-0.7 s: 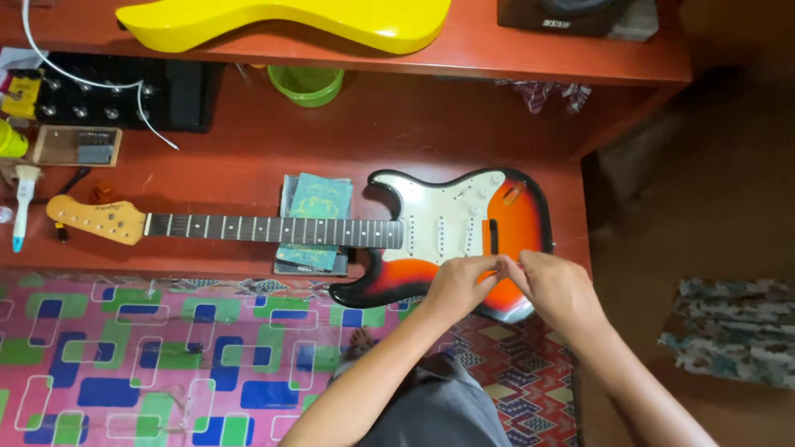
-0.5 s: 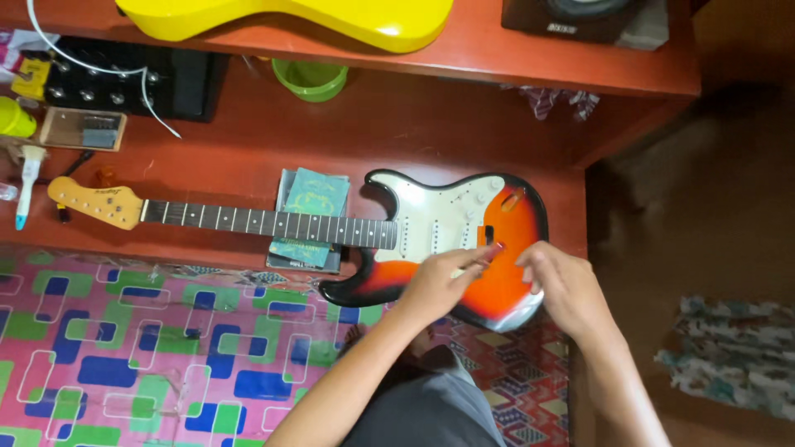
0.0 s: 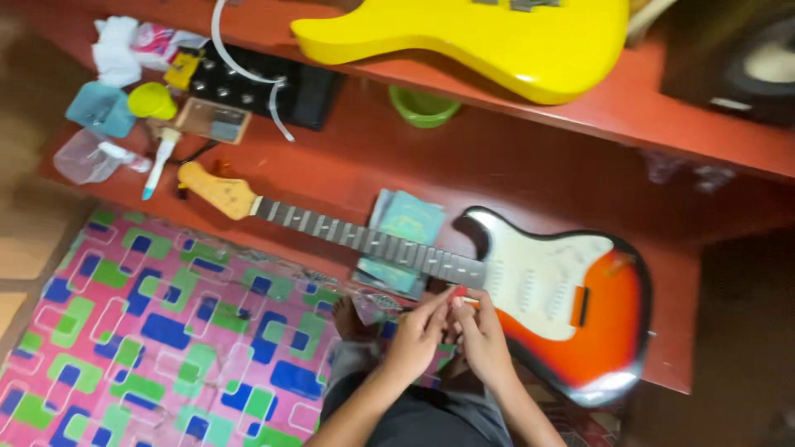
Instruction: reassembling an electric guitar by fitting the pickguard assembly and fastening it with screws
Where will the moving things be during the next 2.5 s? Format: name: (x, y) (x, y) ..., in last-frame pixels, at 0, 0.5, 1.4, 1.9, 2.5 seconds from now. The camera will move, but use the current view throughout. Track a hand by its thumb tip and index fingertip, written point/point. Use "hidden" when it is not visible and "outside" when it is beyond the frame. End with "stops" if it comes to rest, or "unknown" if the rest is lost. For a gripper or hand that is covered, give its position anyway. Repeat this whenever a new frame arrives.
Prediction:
small red-handled screwdriver: (458, 296) (224, 237) (19, 150) (70, 146) (72, 149)
left hand: (445, 306)/(457, 285) (197, 243)/(208, 243) (22, 149)/(23, 151) (64, 151)/(72, 150) (69, 156)/(69, 158)
right hand: (458, 299)/(456, 298) (228, 239)/(233, 250) (68, 193)/(91, 175) (75, 154)/(98, 147) (118, 163)/(127, 165)

